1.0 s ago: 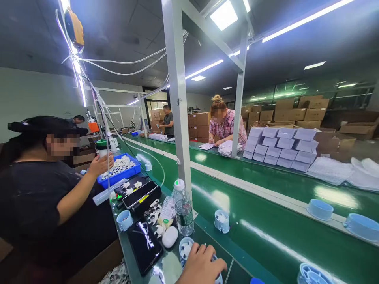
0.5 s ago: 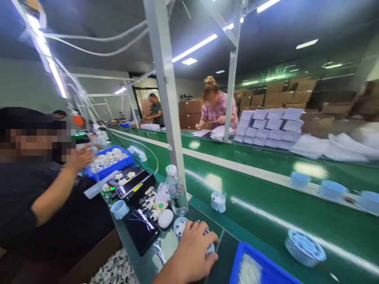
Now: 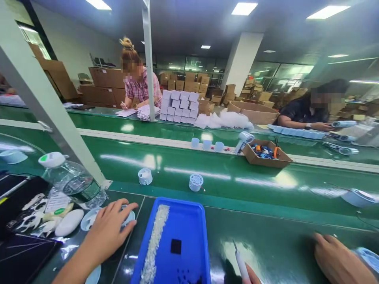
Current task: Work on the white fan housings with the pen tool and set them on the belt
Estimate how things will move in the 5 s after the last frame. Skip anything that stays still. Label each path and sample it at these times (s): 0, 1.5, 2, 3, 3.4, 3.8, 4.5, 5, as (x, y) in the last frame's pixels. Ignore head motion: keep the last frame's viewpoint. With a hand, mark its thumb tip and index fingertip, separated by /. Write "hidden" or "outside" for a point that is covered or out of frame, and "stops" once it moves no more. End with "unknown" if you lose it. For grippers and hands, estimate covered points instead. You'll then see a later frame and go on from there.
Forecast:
white pen-shaped screwdriver: (242, 265) (171, 254) (192, 265) outside outside outside (182, 277) (191, 264)
pale blue-white fan housing: (126, 217) (68, 204) (83, 219) (114, 241) (109, 256) (114, 261) (140, 225) (156, 203)
left hand: (132, 216)/(138, 206) (48, 205)/(66, 195) (61, 214)/(75, 206) (107, 227)/(114, 221) (108, 241)/(110, 245) (116, 242)/(117, 252) unknown
right hand: (306, 246)/(308, 258) (164, 253)/(166, 256) (189, 261)/(188, 266) outside/(174, 276) outside outside (290, 219)/(262, 231) (235, 221)/(209, 223)

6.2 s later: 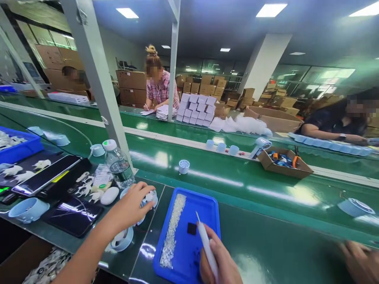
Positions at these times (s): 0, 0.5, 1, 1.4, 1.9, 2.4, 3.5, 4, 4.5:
white pen-shaped screwdriver: (207, 246) (197, 227) (191, 230) (207, 236) (206, 246) (201, 229) (176, 253) (170, 268) (166, 281)
pale blue-white fan housing: (149, 199) (140, 178) (108, 205) (113, 207) (121, 210) (133, 214) (151, 224) hidden hidden
left hand: (154, 200)/(158, 190) (143, 180)/(136, 168) (103, 201)/(106, 190) (107, 205)/(99, 198) (118, 215)/(114, 203) (134, 213)/(129, 202) (150, 211)/(147, 219) unknown
right hand: (207, 237)/(194, 227) (195, 224)/(194, 224) (189, 228)/(189, 227) (202, 234)/(202, 236) (202, 244)/(203, 245) (197, 226)/(197, 222) (173, 256)/(173, 260) (296, 196)/(311, 213) (323, 223)/(351, 250)

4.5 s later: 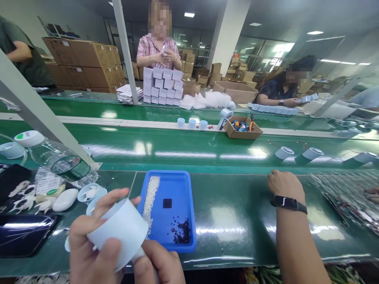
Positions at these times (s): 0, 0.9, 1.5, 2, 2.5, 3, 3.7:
white pen-shaped screwdriver: (142, 260) (188, 206) (188, 214) (188, 215) (187, 213) (171, 202) (164, 222)
pale blue-white fan housing: hidden (145, 150) (134, 160) stops
pale blue-white fan housing: (89, 193) (89, 193) (89, 193) (89, 193) (87, 190) (86, 187) (121, 188)
right hand: (262, 169)/(277, 183) (187, 205)/(188, 206) (184, 213)/(185, 214) (185, 214)/(185, 213) (183, 212)/(185, 211) (168, 200)/(168, 197) (162, 225)/(164, 218)

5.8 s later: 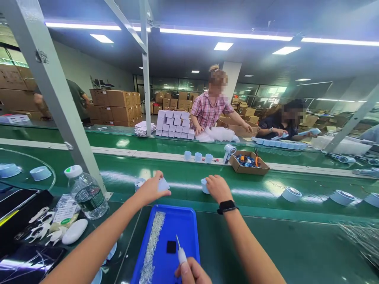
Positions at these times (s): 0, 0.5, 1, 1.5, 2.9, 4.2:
white pen-shaped screwdriver: (182, 257) (192, 250) (174, 251) (172, 251) (187, 262) (182, 270)
pale blue-white fan housing: (162, 185) (167, 192) stops
pale blue-white fan housing: (139, 184) (145, 185) (129, 218) (120, 234) (121, 240) (135, 244)
left hand: (169, 193)/(164, 180) (152, 186)/(150, 182) (145, 212)/(145, 207) (131, 227)/(131, 222) (119, 233)/(112, 232) (134, 239)/(138, 237)
right hand: (201, 182)/(208, 192) (204, 245)/(199, 238) (172, 249)/(172, 248) (169, 248)/(171, 249) (184, 261)/(183, 261) (177, 273)/(181, 264)

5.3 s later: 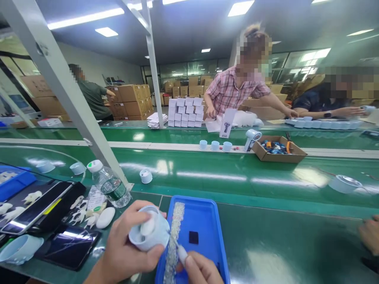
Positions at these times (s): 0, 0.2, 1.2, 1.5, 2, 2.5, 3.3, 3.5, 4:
white pen-shaped screwdriver: (183, 255) (186, 249) (197, 227) (196, 228) (197, 238) (205, 267) (213, 236) (209, 233) (200, 238)
pale blue-white fan housing: (149, 229) (172, 192) (176, 189) stops
pale blue-white fan housing: (146, 176) (146, 176) (159, 175) (162, 173) (130, 204) (117, 246) (115, 252) (116, 253) (119, 249)
left hand: (164, 241)/(153, 223) (175, 199)/(172, 182) (166, 178)/(164, 170) (165, 175)/(168, 174) (142, 208)/(140, 202) (122, 252)/(118, 228) (126, 249)/(121, 235) (128, 248)/(123, 234) (121, 236)/(129, 227)

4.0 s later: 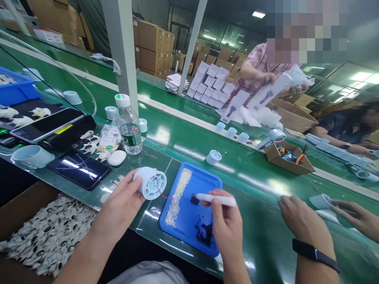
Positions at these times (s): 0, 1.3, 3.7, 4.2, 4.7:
white pen-shaped screwdriver: (215, 200) (220, 220) hidden hidden (228, 203)
pale blue-white fan housing: (150, 183) (176, 195) hidden (213, 176) (197, 150)
left hand: (144, 174)/(149, 169) (172, 188)/(172, 191) unknown
right hand: (215, 198)/(211, 194) (222, 221)/(223, 218) unknown

